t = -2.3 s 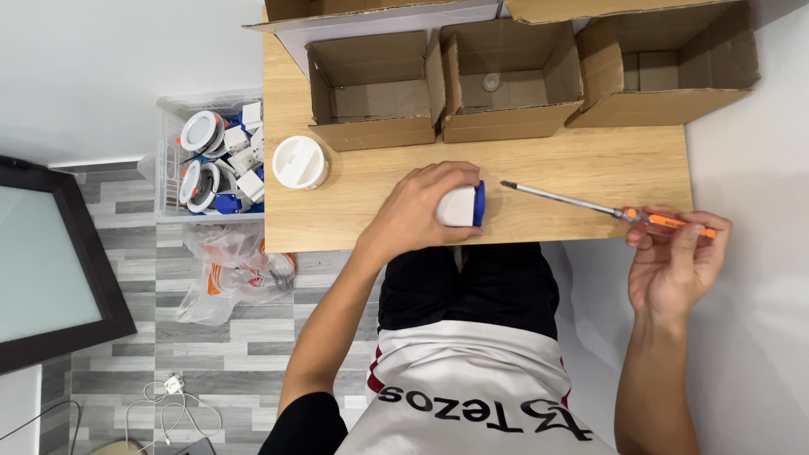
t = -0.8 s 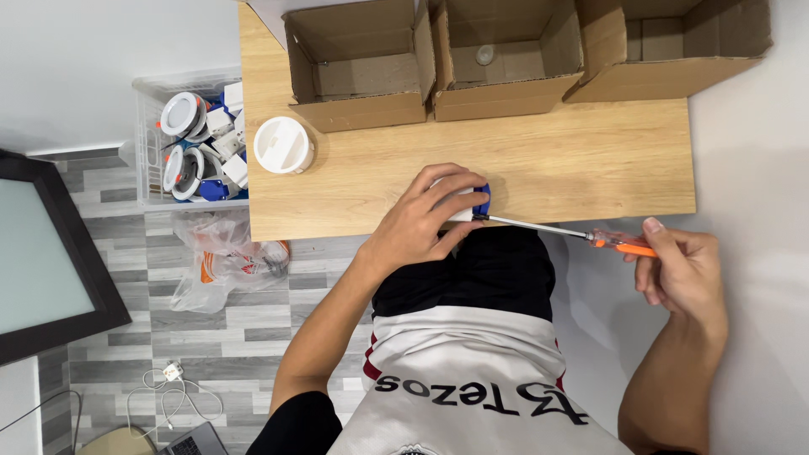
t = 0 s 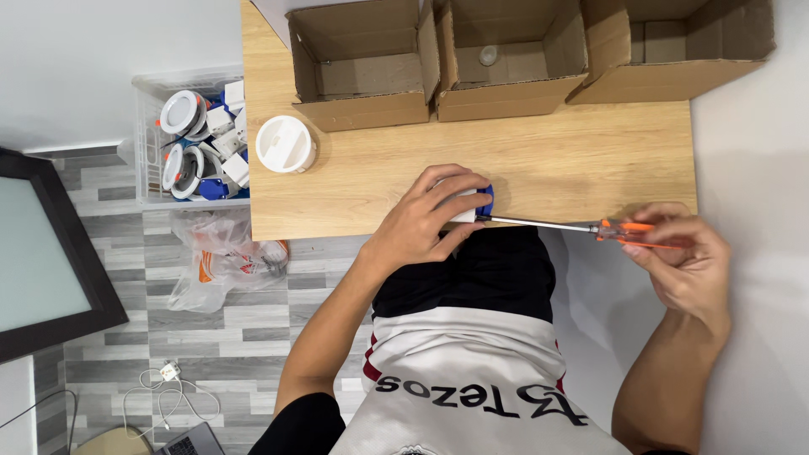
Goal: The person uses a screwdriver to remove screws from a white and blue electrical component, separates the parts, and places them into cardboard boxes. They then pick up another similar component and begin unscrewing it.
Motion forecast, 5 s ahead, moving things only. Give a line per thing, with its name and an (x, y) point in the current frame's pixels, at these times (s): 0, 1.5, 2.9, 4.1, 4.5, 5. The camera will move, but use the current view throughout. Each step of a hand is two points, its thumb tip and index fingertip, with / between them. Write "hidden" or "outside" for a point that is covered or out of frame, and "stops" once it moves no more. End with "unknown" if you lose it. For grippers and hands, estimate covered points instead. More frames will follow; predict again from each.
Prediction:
right hand: (629, 251)/(649, 240) (651, 240)/(660, 222) (634, 249)/(639, 232) (647, 210)/(621, 226) (645, 222)/(640, 215) (639, 237)/(642, 202)

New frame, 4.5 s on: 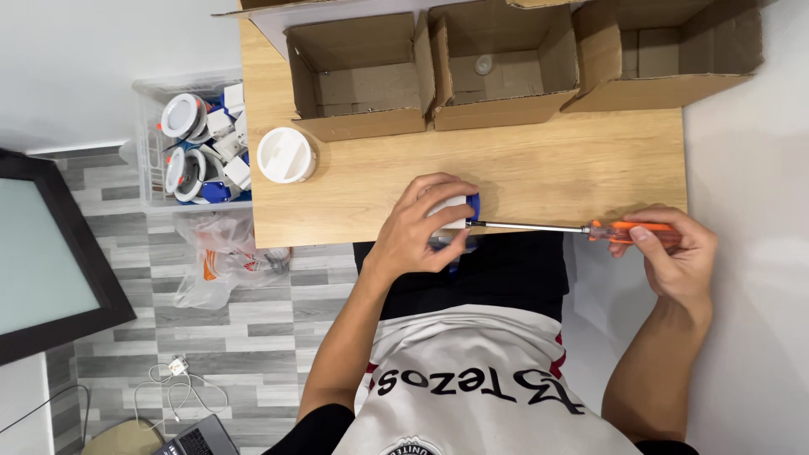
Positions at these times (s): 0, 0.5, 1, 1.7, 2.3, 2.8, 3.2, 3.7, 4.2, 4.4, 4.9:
orange-handled screwdriver: (576, 229) (574, 227) (577, 227) (572, 224) (580, 224) (587, 218) (588, 203) (601, 194) (592, 199) (588, 207) (584, 209)
white socket housing: (449, 212) (445, 210) (443, 209) (442, 206) (446, 211) (444, 209) (438, 202) (442, 204) (452, 182) stops
blue socket with black terminal block: (473, 209) (469, 205) (468, 204) (468, 202) (469, 203) (468, 205) (466, 204) (469, 203) (474, 177) stops
small silver screw: hidden hidden hidden (458, 221) (468, 217) (429, 151) (394, 94) (333, 66) stops
left hand: (467, 226)/(471, 215) (465, 221)/(466, 216) (462, 219)/(463, 214) (461, 218)/(462, 216) (466, 213)/(465, 213) (468, 217)/(463, 212) (391, 102)/(387, 95) (470, 236)/(464, 169) (485, 213)/(473, 174) (480, 206)/(473, 177) (477, 204)/(474, 183)
right hand: (633, 228)/(629, 220) (627, 243)/(631, 208) (634, 236)/(645, 222) (630, 237)/(641, 235) (639, 245)/(647, 233) (649, 238)/(666, 230) (638, 224)/(655, 215) (676, 200)/(674, 192) (666, 204)/(665, 200) (656, 208)/(657, 206) (651, 209)/(651, 207)

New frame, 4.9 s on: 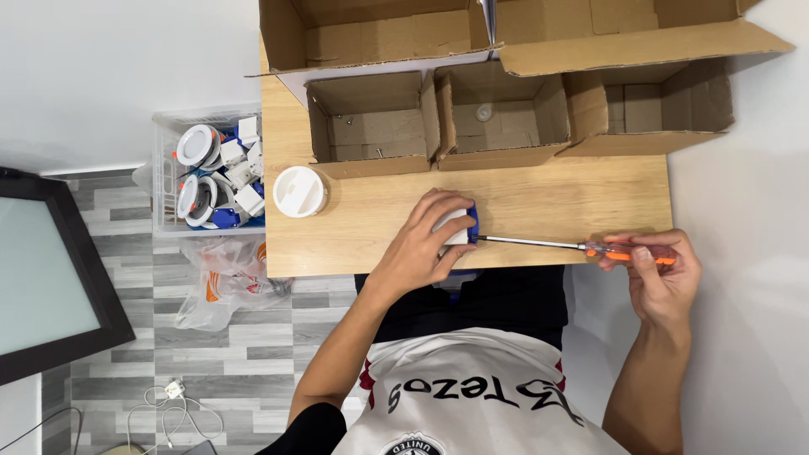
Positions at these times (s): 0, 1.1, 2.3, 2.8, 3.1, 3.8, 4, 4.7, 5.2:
right hand: (638, 249)/(638, 247) (613, 264)/(615, 244) (608, 259)/(632, 228) (619, 250)/(615, 241) (615, 260)/(628, 242) (611, 261)/(620, 259) (613, 247)/(604, 224) (612, 273)/(625, 239) (623, 249)/(614, 244)

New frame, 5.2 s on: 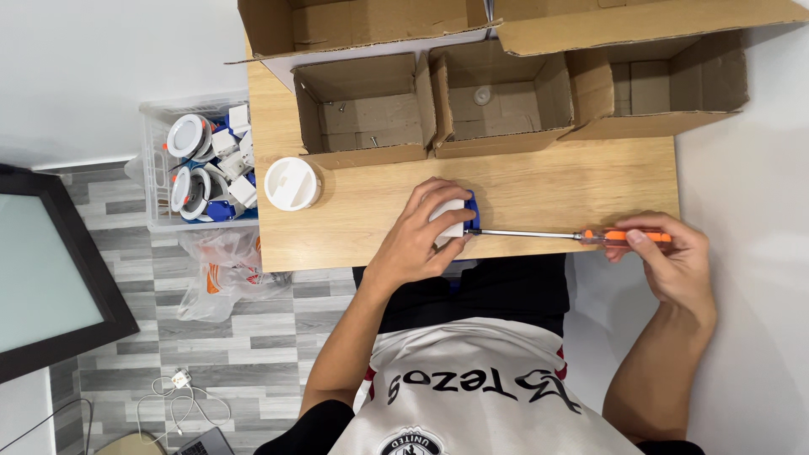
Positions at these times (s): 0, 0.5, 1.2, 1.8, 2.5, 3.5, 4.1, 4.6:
orange-handled screwdriver: (575, 235) (575, 234) (576, 232) (577, 240) (544, 226) (570, 211) (550, 205) (558, 207)
small silver screw: hidden hidden hidden (468, 232) (444, 207) hidden (386, 105) (386, 105)
left hand: (470, 233)/(473, 219) (470, 232)/(473, 218) (470, 233)/(473, 219) (469, 233)/(474, 219) (462, 220)/(474, 189) (434, 143)/(439, 119) (470, 209)/(474, 189) (444, 207)/(457, 190)
right hand: (630, 233)/(620, 228) (615, 251)/(631, 225) (617, 250)/(636, 221) (621, 264)/(641, 268) (586, 255)/(615, 272) (604, 234)/(615, 243) (528, 229)/(534, 211) (464, 244)/(468, 192)

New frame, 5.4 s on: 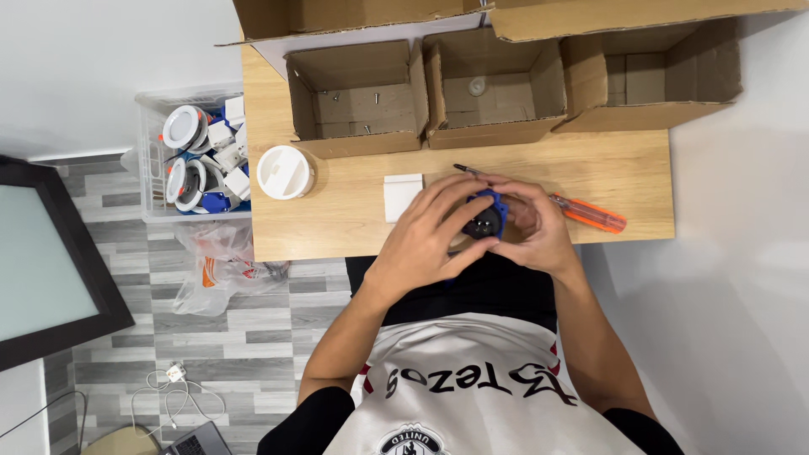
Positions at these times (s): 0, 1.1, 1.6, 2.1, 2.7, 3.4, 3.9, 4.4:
orange-handled screwdriver: (551, 200) (546, 204) (535, 236) (502, 250) (512, 247) (513, 282) (513, 282) (507, 259)
blue socket with black terminal block: (485, 217) (470, 212) (466, 192) (460, 188) (467, 186) (464, 190) stops
left hand: (496, 241)/(495, 198) (471, 229)/(479, 190) (461, 216)/(467, 168) (458, 207)/(466, 166) (465, 203)/(474, 165) (462, 211)/(472, 173) stops
right hand: (483, 243)/(501, 183) (541, 210)/(542, 193) (528, 268)/(535, 231) (510, 280)/(503, 244) (514, 276)/(511, 243) (519, 289)/(503, 255) (518, 285)/(497, 256) (509, 284)/(506, 249)

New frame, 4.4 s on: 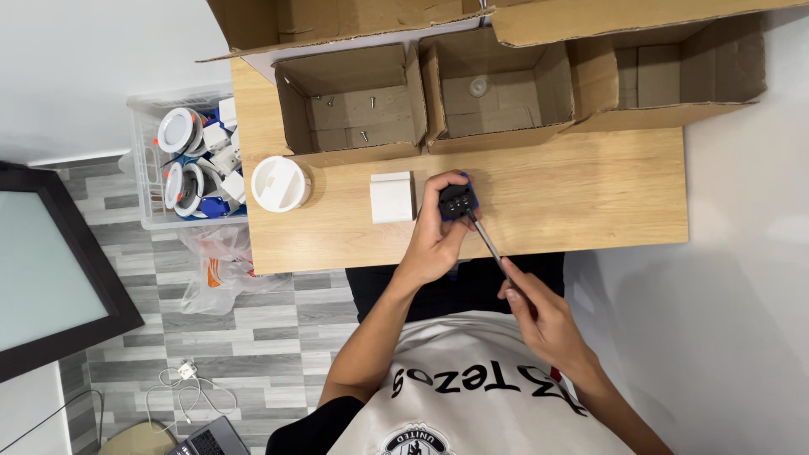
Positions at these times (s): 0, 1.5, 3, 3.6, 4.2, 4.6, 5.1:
orange-handled screwdriver: (508, 273) (504, 265) (556, 203) (506, 193) (518, 196) stops
blue socket with black terminal block: (458, 201) (460, 201) (458, 196) (465, 192) (486, 217) (489, 212) (492, 221)
left hand: (461, 218)/(464, 185) (457, 221)/(466, 182) (464, 215)/(444, 163) (463, 213)/(451, 163) (466, 211)/(483, 192) (491, 241)/(477, 181) (504, 253)/(482, 190)
right hand: (510, 296)/(506, 261) (508, 289)/(497, 258) (560, 213)/(552, 201) (513, 210)/(510, 194) (484, 245)/(489, 193) (489, 244)/(505, 187) (490, 244)/(504, 184)

